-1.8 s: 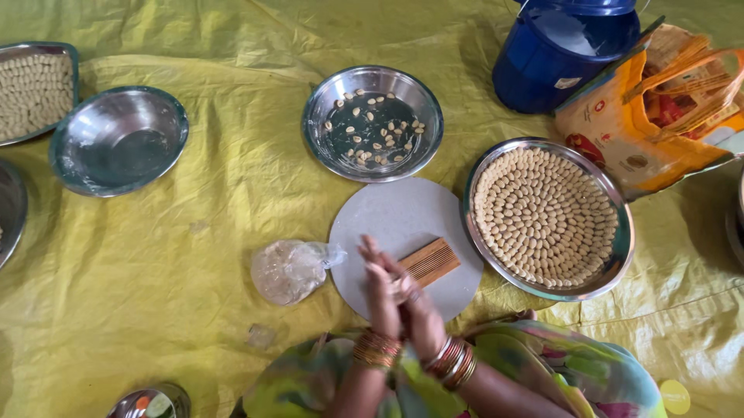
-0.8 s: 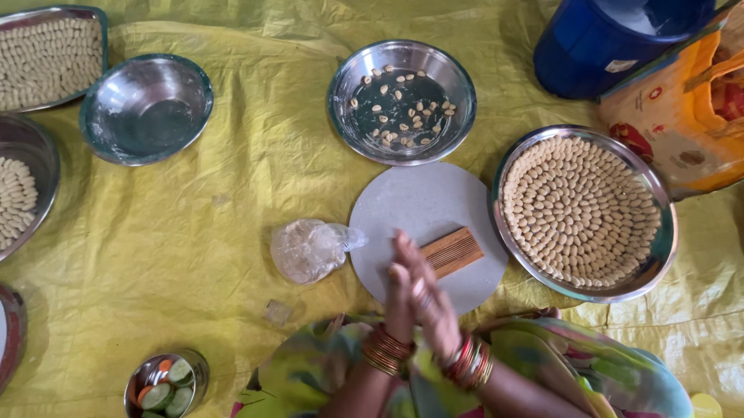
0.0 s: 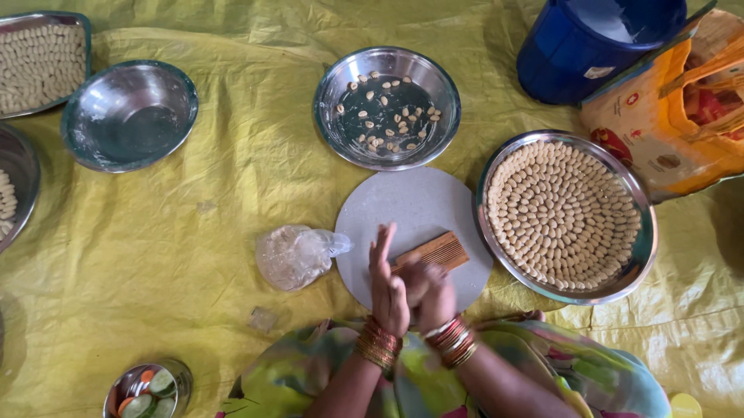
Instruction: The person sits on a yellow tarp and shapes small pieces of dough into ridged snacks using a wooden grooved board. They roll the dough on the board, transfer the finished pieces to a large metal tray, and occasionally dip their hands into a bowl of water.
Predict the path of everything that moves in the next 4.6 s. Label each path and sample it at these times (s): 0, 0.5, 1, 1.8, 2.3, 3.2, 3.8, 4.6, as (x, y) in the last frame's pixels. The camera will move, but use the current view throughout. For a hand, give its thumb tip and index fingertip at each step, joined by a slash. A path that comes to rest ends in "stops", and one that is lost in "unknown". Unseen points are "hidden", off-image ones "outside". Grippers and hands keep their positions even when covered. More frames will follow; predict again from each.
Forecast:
wooden grooved board: (431, 257) (404, 241) (360, 225) (364, 228) (369, 234) stops
lump of pale dough: hidden (500, 241) hidden hidden (416, 274) (426, 258) stops
left hand: (394, 281)/(386, 228) (400, 274)/(384, 246) (383, 276)/(355, 234) (364, 259)/(356, 234) (379, 269)/(384, 232) (414, 276)/(424, 251) stops
right hand: (427, 264)/(416, 266) (522, 210)/(515, 191) (396, 263)/(421, 227) (400, 237)/(415, 209) (424, 282)/(410, 264) (464, 218)/(465, 190) (467, 217)/(464, 205) (452, 178)/(454, 178)

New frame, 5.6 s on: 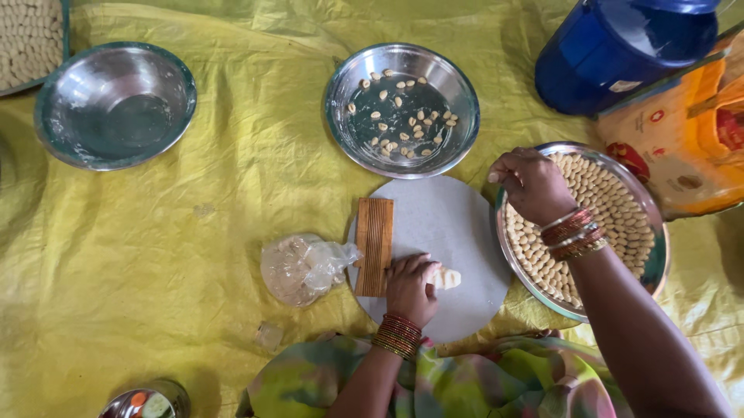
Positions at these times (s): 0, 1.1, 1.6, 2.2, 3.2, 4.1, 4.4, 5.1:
left hand: (427, 288)/(436, 266) (427, 288)/(440, 261) (419, 295)/(427, 262) (408, 305)/(414, 272) (416, 309)/(416, 281) (412, 260)/(407, 242) (406, 257)/(404, 245) (500, 320)/(515, 307)
right hand: (500, 175)/(493, 173) outside/(736, 416) outside outside (691, 344)/(684, 330) (466, 277)/(452, 271) (455, 295)/(441, 289) (514, 355)/(506, 331)

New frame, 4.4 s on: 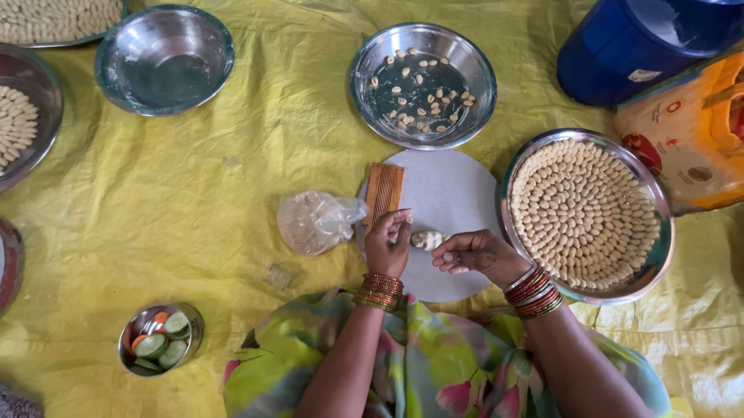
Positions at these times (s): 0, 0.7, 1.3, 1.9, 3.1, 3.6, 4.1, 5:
lump of pale dough: (429, 240) (429, 240) (429, 240) (416, 238) (440, 172) (429, 197) (445, 248) hidden
left hand: (408, 222)/(407, 211) (490, 286)/(507, 280) (503, 338)/(500, 287) (395, 250)/(389, 226) (398, 251)/(384, 208) (393, 240)/(387, 211) (394, 238)/(389, 212) (395, 250)/(370, 205)
right hand: (450, 260)/(437, 255) (500, 321)/(496, 300) (486, 337)/(473, 323) (413, 251)/(411, 231) (456, 124)/(494, 103) (438, 185)/(473, 171) (448, 257)/(444, 238) (442, 133)/(478, 112)

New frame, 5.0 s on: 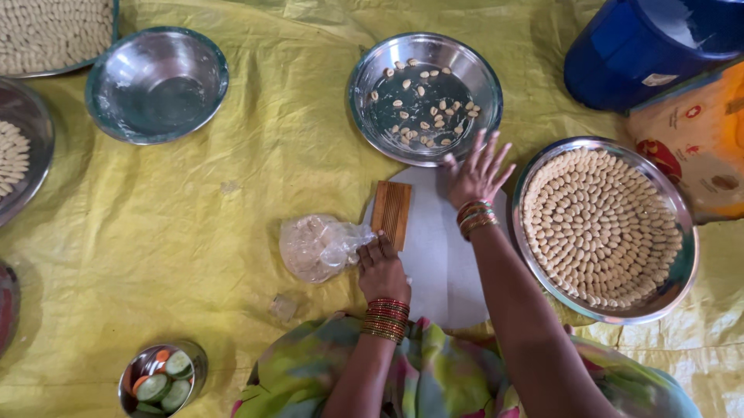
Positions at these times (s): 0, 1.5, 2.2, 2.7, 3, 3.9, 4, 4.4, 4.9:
lump of pale dough: hidden (457, 267) (459, 269) (454, 231) (451, 210) (441, 259) (443, 274) (447, 235) (451, 193)
left hand: (405, 275)/(377, 231) (404, 277)/(377, 227) (404, 275)/(374, 225) (397, 260)/(393, 224) (397, 271)/(396, 233) (409, 270)/(423, 239) (420, 261)/(415, 237) (407, 271)/(416, 244) (399, 266)/(416, 240)
right hand: (448, 153)/(485, 130) (451, 278)/(478, 261) (457, 283)/(461, 252) (419, 216)/(456, 186) (443, 166)/(486, 134) (439, 282)/(451, 251) (433, 302)/(449, 268) (436, 218)/(471, 198) (457, 143)/(504, 122)

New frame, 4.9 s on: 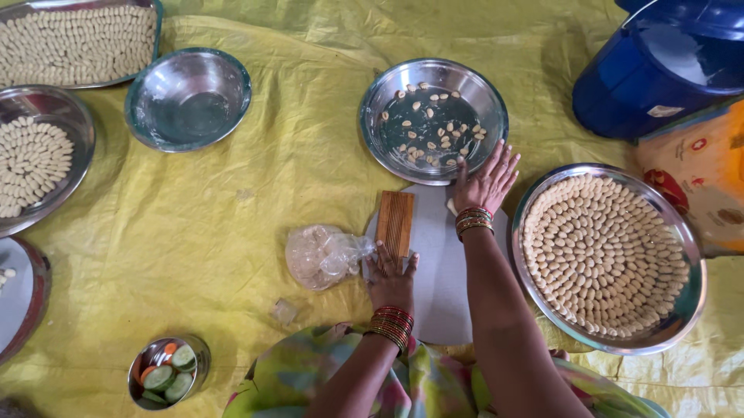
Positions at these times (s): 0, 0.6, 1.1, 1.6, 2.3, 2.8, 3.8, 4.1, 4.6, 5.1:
lump of pale dough: (453, 207) (447, 254) (483, 268) (462, 253) (503, 265) (463, 266) (440, 257) (433, 254) (438, 251) (433, 286)
right hand: (460, 159)/(506, 140) (448, 258)/(457, 241) (486, 258)/(488, 261) (506, 258)/(467, 249) (539, 273)/(516, 255) (458, 274)/(486, 260) (428, 285)/(446, 252) (428, 210)/(463, 180) (442, 202)/(478, 177) (427, 283)/(446, 263)

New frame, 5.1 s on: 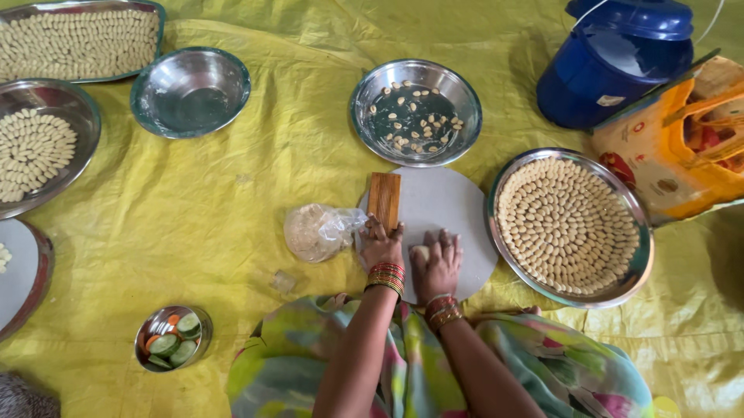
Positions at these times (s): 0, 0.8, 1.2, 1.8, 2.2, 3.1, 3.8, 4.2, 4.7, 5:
lump of pale dough: (421, 253) hidden hidden hidden (418, 259) (428, 203) (418, 250) (423, 232) (429, 211) (433, 222)
right hand: (416, 249)/(432, 233) (413, 221)/(432, 194) (398, 167)/(429, 138) (413, 225)/(431, 207) (419, 260)/(427, 241) (427, 161)/(460, 136) (420, 258)/(420, 239) (411, 244)/(427, 221) (425, 164)/(453, 140) (435, 179)/(466, 159)

